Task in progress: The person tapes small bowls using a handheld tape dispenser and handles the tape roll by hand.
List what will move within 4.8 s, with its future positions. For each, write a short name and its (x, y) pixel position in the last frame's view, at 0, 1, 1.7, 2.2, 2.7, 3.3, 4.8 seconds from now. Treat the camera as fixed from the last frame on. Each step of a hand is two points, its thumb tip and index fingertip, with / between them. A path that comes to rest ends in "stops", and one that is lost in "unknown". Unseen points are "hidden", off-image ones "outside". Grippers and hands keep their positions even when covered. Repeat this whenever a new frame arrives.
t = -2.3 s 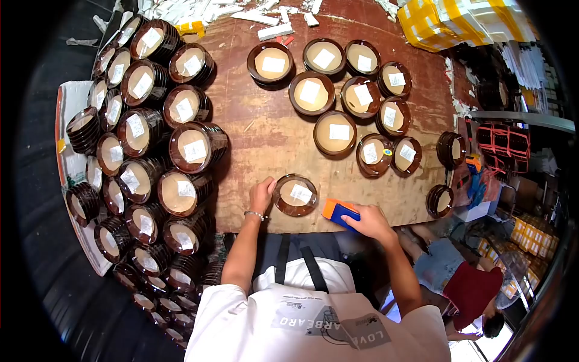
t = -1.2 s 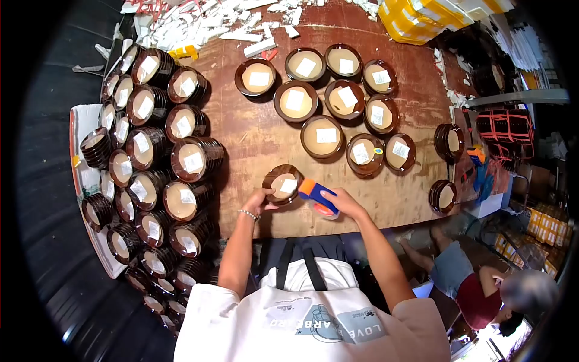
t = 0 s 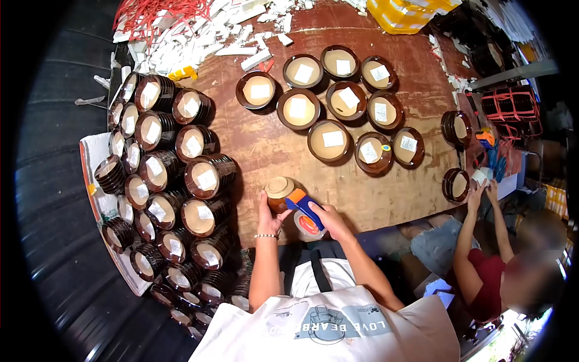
blue and orange tape dispenser: (305, 211) (311, 180) (315, 187) (318, 231) (330, 231) (337, 218) (355, 191)
small stack of brown bowls: (280, 194) (284, 171) (281, 182) (290, 211) (290, 214) (297, 218) (279, 242)
left hand: (263, 188)/(277, 189) (281, 160)/(284, 144) (283, 187)/(269, 180) (285, 211)/(288, 212) (284, 219)/(289, 215) (294, 226)/(294, 219) (273, 248)/(270, 240)
right hand: (311, 200)/(306, 209) (317, 160)/(311, 166) (313, 175)/(318, 189) (319, 226)/(328, 234) (333, 231)/(336, 226) (318, 219)/(322, 220) (347, 188)/(357, 190)

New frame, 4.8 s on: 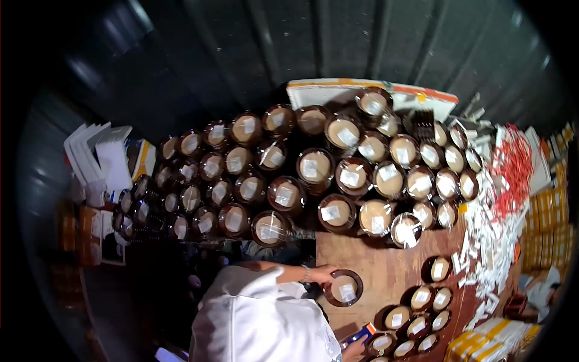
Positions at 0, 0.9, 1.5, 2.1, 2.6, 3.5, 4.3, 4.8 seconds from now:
blue and orange tape dispenser: (360, 336) (383, 307) (340, 333) (321, 346) (352, 331) (356, 311) (370, 325) (367, 327)
small stack of brown bowls: (343, 288) (181, 172) hidden hidden hidden hidden hidden hidden
small stack of brown bowls: (397, 318) (397, 318) (397, 318) (399, 281) (355, 295) stops
left hand: (335, 280)/(340, 277) (195, 178)/(188, 181) (383, 281)/(385, 275) (394, 279)/(392, 280) (351, 292)/(355, 284) (361, 289)/(358, 289) (359, 279)/(356, 277) (358, 276)/(358, 275)
right hand: (366, 331)/(358, 336) (389, 302)/(382, 303) (348, 338)/(343, 333) (327, 350)/(319, 343) (353, 335)/(349, 334) (360, 316)/(360, 313) (374, 328)/(374, 333) (372, 329)/(370, 334)

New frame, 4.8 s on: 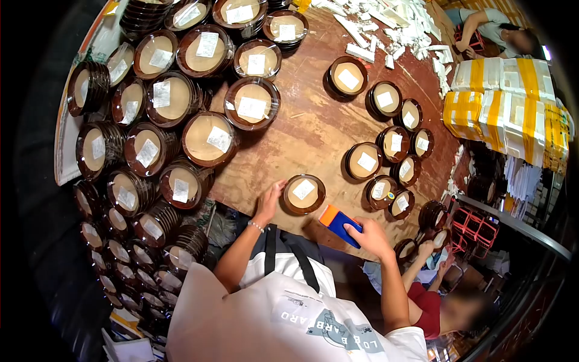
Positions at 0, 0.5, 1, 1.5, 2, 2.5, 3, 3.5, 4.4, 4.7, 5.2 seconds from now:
blue and orange tape dispenser: (341, 224) (347, 218) (344, 209) (332, 200) (353, 225) (344, 240) (369, 213) (374, 203) (372, 205) (353, 212) (338, 203)
left hand: (278, 184)/(279, 177) (290, 188)/(284, 176) (290, 188)/(288, 180) (288, 186)/(288, 180) (312, 203)/(317, 201) (337, 217)/(337, 227) (271, 176)/(266, 183) (288, 184)/(287, 187) (300, 191)/(293, 183) (297, 190)/(301, 194) (297, 194)/(311, 200)
right hand: (348, 225)/(353, 223) (353, 217)/(356, 220) (346, 211)/(353, 209) (329, 203)/(336, 204) (353, 229)/(361, 221) (347, 247)/(348, 236) (374, 216)/(382, 211) (378, 205)/(386, 200) (377, 206)/(384, 202) (359, 205)/(356, 211) (352, 189)/(343, 193)

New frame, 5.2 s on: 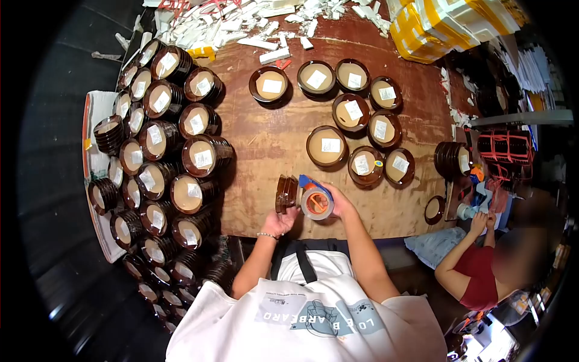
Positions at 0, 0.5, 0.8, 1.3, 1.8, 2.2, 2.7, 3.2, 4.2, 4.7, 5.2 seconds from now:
blue and orange tape dispenser: (315, 197) (308, 179) (305, 205) (310, 181) (301, 184) (308, 196) (310, 225) (316, 222) (270, 173) (290, 193) (302, 168)
small stack of brown bowls: (287, 194) (279, 181) (277, 174) (285, 170) (287, 188) (294, 200) (281, 193) (289, 202) (256, 218) (172, 303) (185, 317)
left hand: (283, 204)/(298, 204) (287, 186)/(275, 182) (276, 167)/(272, 169) (288, 176)/(281, 160) (287, 180)/(284, 172) (288, 192)/(285, 186) (265, 186)/(277, 189) (275, 198)/(288, 200) (251, 226)/(261, 215) (178, 307)/(175, 300) (190, 315)/(191, 317)
right hand: (322, 178)/(315, 186) (313, 163)/(307, 168) (313, 189)/(304, 198) (316, 166)/(310, 179) (305, 171)/(301, 183) (310, 179)/(308, 191) (314, 226)/(322, 230) (318, 222)/(327, 222) (269, 182)/(278, 172) (285, 195)/(297, 191) (298, 166)/(305, 168)

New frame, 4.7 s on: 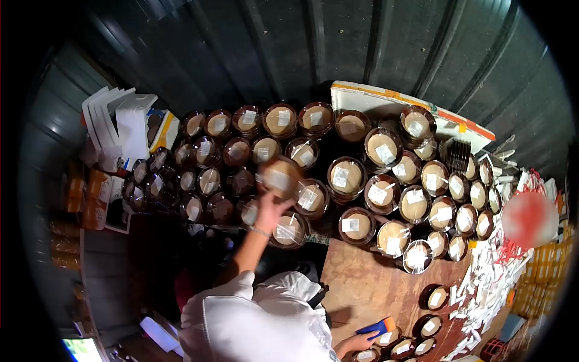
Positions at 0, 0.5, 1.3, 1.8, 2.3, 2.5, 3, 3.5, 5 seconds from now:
blue and orange tape dispenser: (377, 329) (386, 331) (331, 357) outside (340, 345) (345, 343) (341, 344) (348, 342) (341, 332)
small stack of brown bowls: (280, 178) (231, 149) hidden hidden hidden hidden hidden hidden hidden
small stack of brown bowls: (387, 335) (387, 335) (387, 335) (385, 332) (344, 309) stops
left hand: (275, 188)/(282, 182) (234, 160)/(230, 157) (370, 272)/(374, 266) (380, 329)/(385, 326) (344, 299)/(352, 292) (371, 321)/(368, 318) (362, 287)/(356, 285) (354, 295)/(352, 292) (348, 301)/(348, 299)
right hand: (380, 329)/(374, 330) (390, 331)/(383, 329) (333, 361)/(328, 353) outside (339, 349)/(338, 348) (343, 348)/(346, 347) (343, 348)/(344, 347) (350, 345)/(348, 347) (343, 334)/(339, 338)

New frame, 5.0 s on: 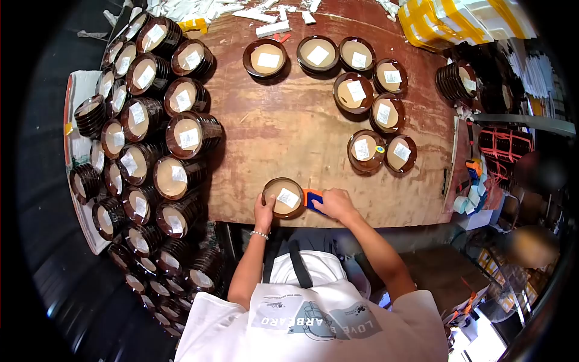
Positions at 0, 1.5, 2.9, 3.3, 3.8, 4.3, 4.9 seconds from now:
blue and orange tape dispenser: (314, 201) (311, 221) (306, 229) (331, 180) (320, 179) (314, 178) (321, 180)
small stack of brown bowls: (283, 197) (274, 182) stops
left hand: (273, 193)/(272, 191) (228, 190)/(245, 194) (249, 207)/(250, 213) (235, 185)/(235, 189) (252, 176)/(251, 180) (257, 179)/(254, 184) (276, 194)/(264, 175)
right hand: (315, 201)/(326, 199) (321, 221)/(321, 207) (319, 230)/(319, 214) (332, 180)/(342, 171) (320, 177)/(334, 172) (314, 177)/(329, 174) (321, 178)/(330, 174)

